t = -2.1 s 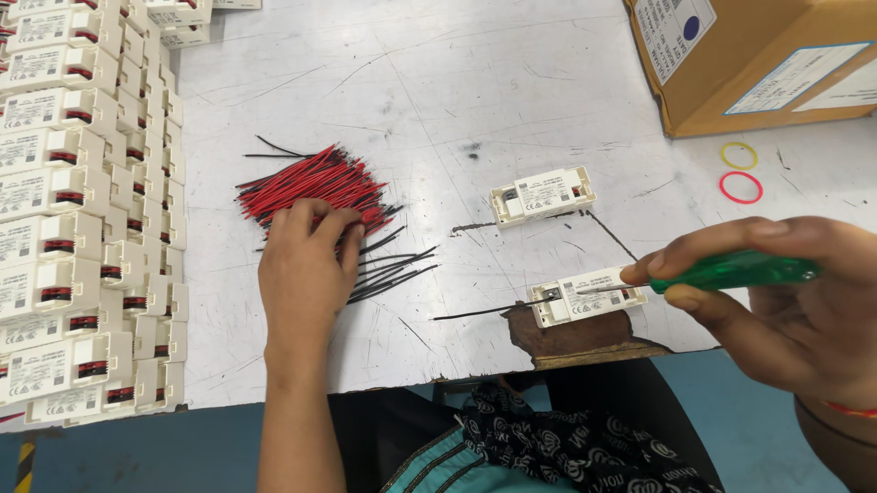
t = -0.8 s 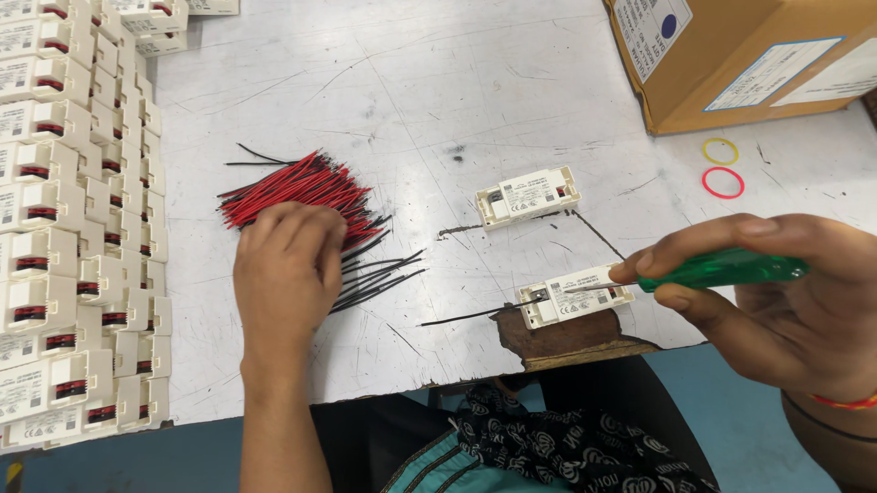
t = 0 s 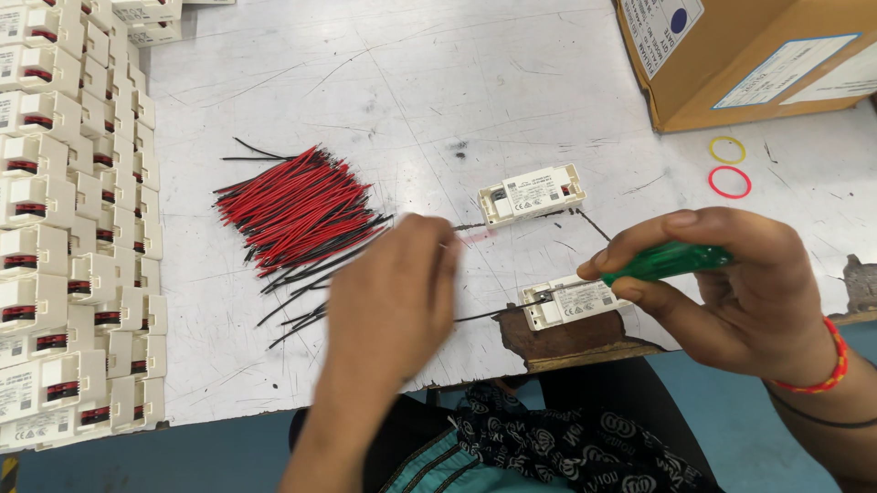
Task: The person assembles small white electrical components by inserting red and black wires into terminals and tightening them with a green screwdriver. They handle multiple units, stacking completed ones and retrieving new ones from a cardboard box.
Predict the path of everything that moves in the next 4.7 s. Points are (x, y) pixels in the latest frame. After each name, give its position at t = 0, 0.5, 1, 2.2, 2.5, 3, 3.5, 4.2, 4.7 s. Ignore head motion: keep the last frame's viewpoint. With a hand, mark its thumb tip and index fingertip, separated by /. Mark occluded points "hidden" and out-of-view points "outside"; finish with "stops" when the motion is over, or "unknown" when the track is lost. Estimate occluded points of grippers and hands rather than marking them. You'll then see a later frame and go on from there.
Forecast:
green screwdriver: (639, 270) (621, 285) (624, 279) (624, 332) (624, 331) (620, 334) (624, 335) (620, 367) (673, 295)
white LED driver module: (575, 299) (575, 299) (575, 299) (586, 306) (591, 304) (588, 307) (584, 315) (353, 398) outside
short red wire: (466, 240) (518, 299) hidden (524, 302) (497, 295) (480, 300) (500, 258) (204, 431) hidden
left hand: (450, 248)/(441, 251) (511, 305)/(496, 309) (517, 323)/(513, 321) (525, 306)/(518, 318) (506, 309)/(493, 302) (531, 318)/(527, 316) (556, 357)/(482, 291) (378, 401)/(330, 364) outside
right hand: (630, 294)/(662, 221) (598, 309)/(631, 247) (599, 300)/(640, 239) (578, 340)/(576, 293) (576, 337)/(581, 292) (573, 342)/(577, 294) (579, 345)/(587, 299) (561, 376)/(558, 346) (629, 295)/(630, 282)

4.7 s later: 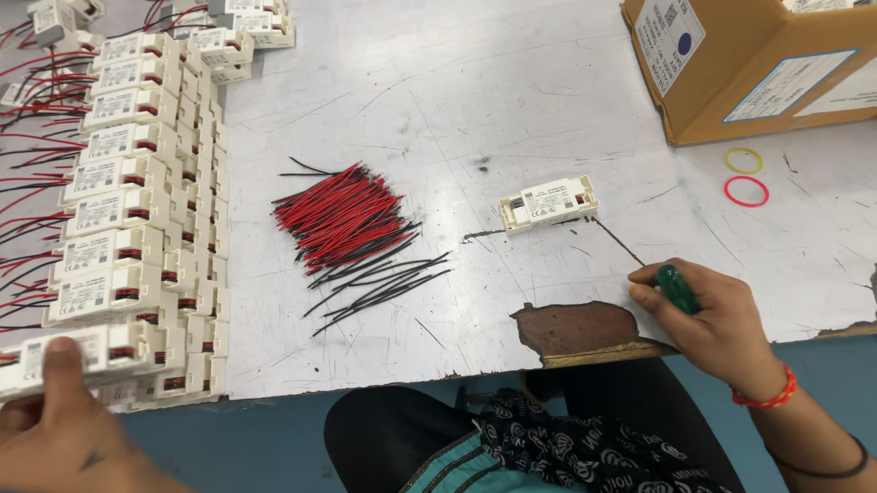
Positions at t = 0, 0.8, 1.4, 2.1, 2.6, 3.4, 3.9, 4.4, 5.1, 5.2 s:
green screwdriver: (678, 292) (665, 307) (665, 308) (657, 302) (671, 290) (662, 220) (723, 190) (649, 194) (618, 206) (611, 213)
white LED driver module: (547, 204) (543, 206) (560, 240) (560, 240) (560, 240) (556, 241) (568, 262) stops
short black wire: hidden hidden hidden hidden (471, 166) (495, 232) (511, 256) stops
left hand: (51, 354)/(31, 363) (533, 250)/(507, 196) (408, 249)/(402, 240) (417, 266)/(410, 257) (475, 163)/(469, 165) (501, 241)/(498, 238) (510, 263)/(505, 264) stops
right hand: (636, 292)/(638, 281) (626, 306)/(626, 295) (626, 306)/(623, 293) (622, 304)/(620, 292) (639, 290)/(633, 282) (615, 239)/(616, 212) (693, 191)/(675, 181) (633, 205)/(659, 138) (586, 231)/(614, 150) (581, 238)/(606, 163)

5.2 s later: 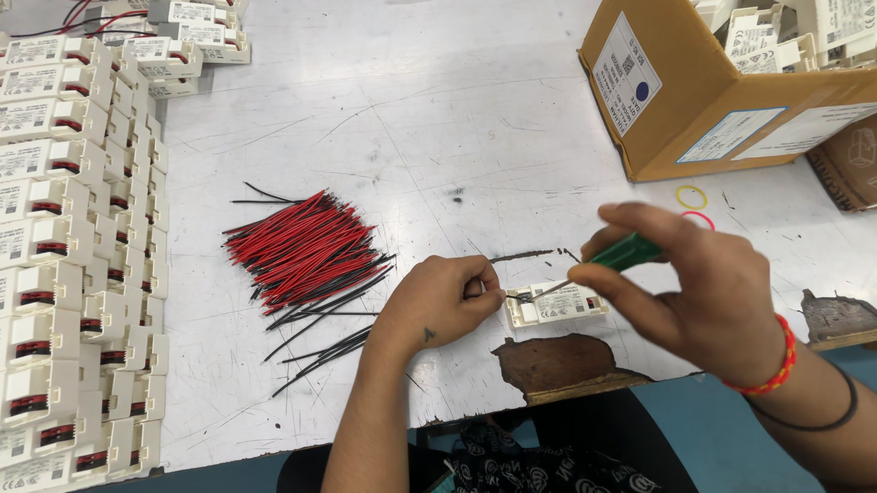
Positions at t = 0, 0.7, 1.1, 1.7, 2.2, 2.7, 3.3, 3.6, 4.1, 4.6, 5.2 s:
green screwdriver: (611, 259) (595, 269) (595, 263) (629, 289) (675, 286) hidden hidden hidden hidden (587, 320) (686, 291)
white LED driver module: (555, 303) (555, 303) (555, 303) (555, 303) (555, 304) (559, 317) (561, 319) (562, 323) (554, 320) (553, 315) (544, 322)
short black wire: (493, 294) (493, 299) (502, 299) (504, 319) (528, 309) (522, 304) (524, 303) (528, 306) (488, 276) (484, 271) (482, 297)
left hand: (496, 301)/(488, 303) (507, 302)/(497, 303) (510, 303)/(503, 303) (516, 327)/(507, 328) (562, 350)/(516, 322) (555, 365)/(520, 317) (559, 366)/(523, 314) (559, 370)/(523, 318) (515, 273)/(517, 272) (504, 268)/(513, 256) (496, 310)/(497, 303)
right hand: (578, 281)/(609, 211) (561, 290)/(592, 235) (561, 284)/(592, 225) (624, 302)/(663, 225) (644, 294)/(660, 255) (663, 324)/(681, 272) (645, 355)/(654, 291) (640, 359)/(644, 293) (651, 377)/(644, 306) (546, 346)/(548, 290) (687, 307)/(686, 271)

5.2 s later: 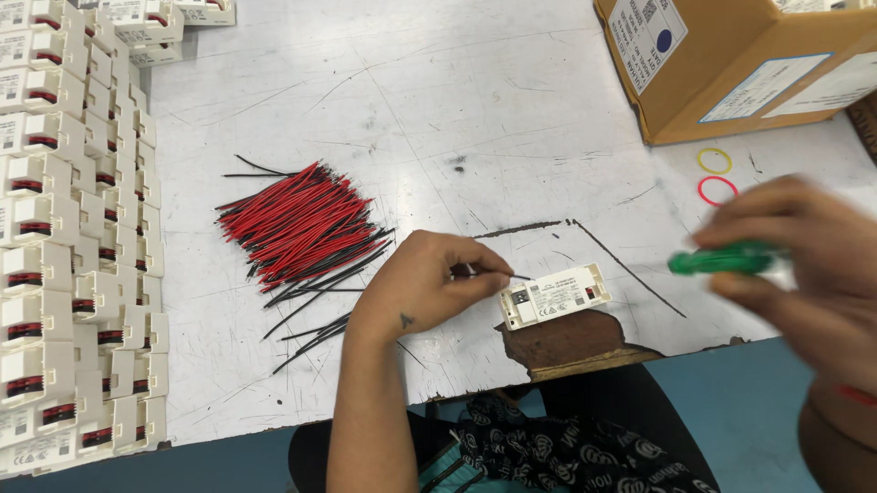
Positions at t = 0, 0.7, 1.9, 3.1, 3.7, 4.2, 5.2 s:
green screwdriver: (713, 260) (641, 263) (635, 270) (602, 270) (592, 270) (593, 268) (759, 296)
short black wire: (486, 271) (487, 280) (488, 299) (487, 300) (485, 300) (487, 301) (495, 301)
left hand: (501, 285)/(503, 277) (496, 287)/(498, 284) (487, 308)/(477, 307) (484, 310)/(477, 309) (485, 310)/(476, 311) (491, 309)/(480, 306) (508, 313)/(500, 305)
right hand: (713, 279)/(713, 238) (684, 265)/(696, 190) (631, 295)/(701, 174) (587, 300)/(609, 201) (571, 294)/(596, 224) (573, 294)/(595, 219) (645, 282)/(631, 235)

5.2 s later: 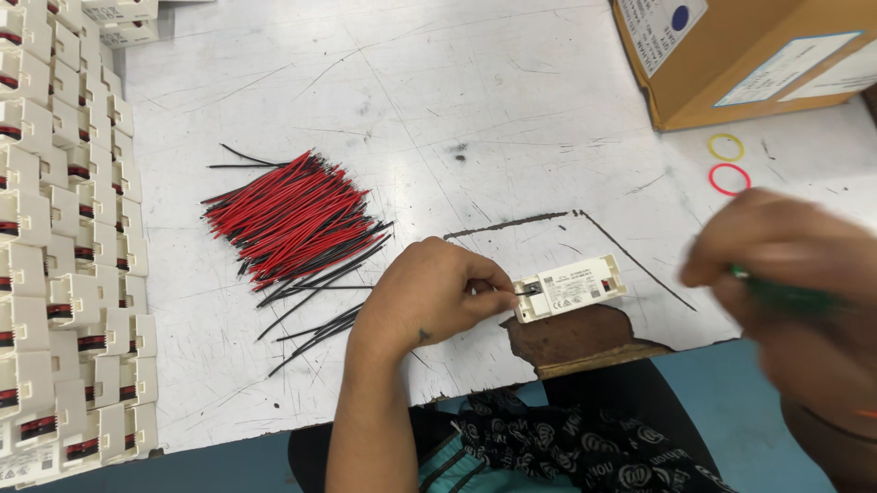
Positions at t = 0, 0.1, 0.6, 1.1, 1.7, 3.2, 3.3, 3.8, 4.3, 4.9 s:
green screwdriver: (781, 296) (659, 278) (631, 319) (631, 324) (623, 328) (622, 316) (631, 317) (620, 326) (619, 331) (608, 330)
white LED driver module: (569, 288) (569, 288) (576, 295) (570, 301) (565, 307) (561, 333) stops
short black wire: (496, 293) (499, 292) (502, 321) (488, 323) (467, 332) stops
left hand: (510, 307)/(501, 298) (506, 298)/(501, 295) (524, 304)/(516, 310) (482, 320)/(475, 323) (335, 246)/(328, 242) (498, 337)/(491, 338) (497, 337)/(492, 338) (507, 342)/(499, 337) stops
right hand: (656, 277)/(644, 229) (638, 290)/(624, 240) (575, 333)/(578, 272) (573, 334)/(579, 277) (573, 337)/(572, 281) (608, 341)/(636, 265) (618, 342)/(644, 258) (597, 355)/(614, 273) (596, 363)/(612, 281) (580, 359)/(594, 298)

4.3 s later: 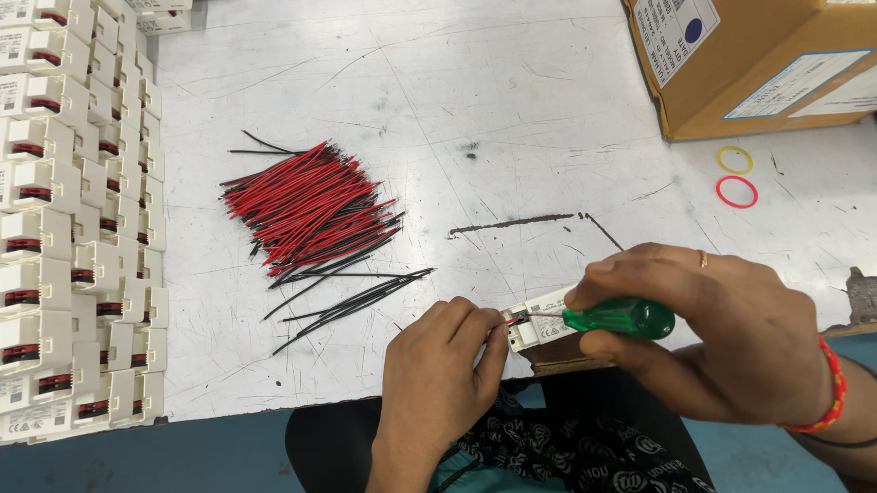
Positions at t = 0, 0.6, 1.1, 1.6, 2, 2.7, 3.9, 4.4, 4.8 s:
green screwdriver: (608, 318) (598, 316) (597, 322) (615, 298) (616, 309) (616, 313) (607, 316) (617, 330) (607, 323)
white LED driver module: (554, 318) (554, 318) (554, 318) (552, 314) (547, 308) (551, 309) (544, 314) (424, 369) outside
short red wire: (502, 325) (507, 324) (518, 319) (501, 306) (488, 295) (465, 303) (489, 310) (280, 407) hidden
left hand: (503, 330)/(495, 328) (507, 331)/(497, 331) (508, 333)/(504, 333) (506, 326)/(491, 329) (495, 297)/(473, 305) (454, 305)/(438, 290) (521, 320)/(491, 306) (424, 405)/(398, 354) outside
right hand: (586, 349)/(603, 269) (571, 344)/(586, 284) (566, 350)/(582, 290) (579, 335)/(576, 280) (557, 341)/(553, 281) (562, 339)/(562, 282) (564, 338)/(558, 285) (567, 351)/(566, 297) (560, 339)/(560, 291)

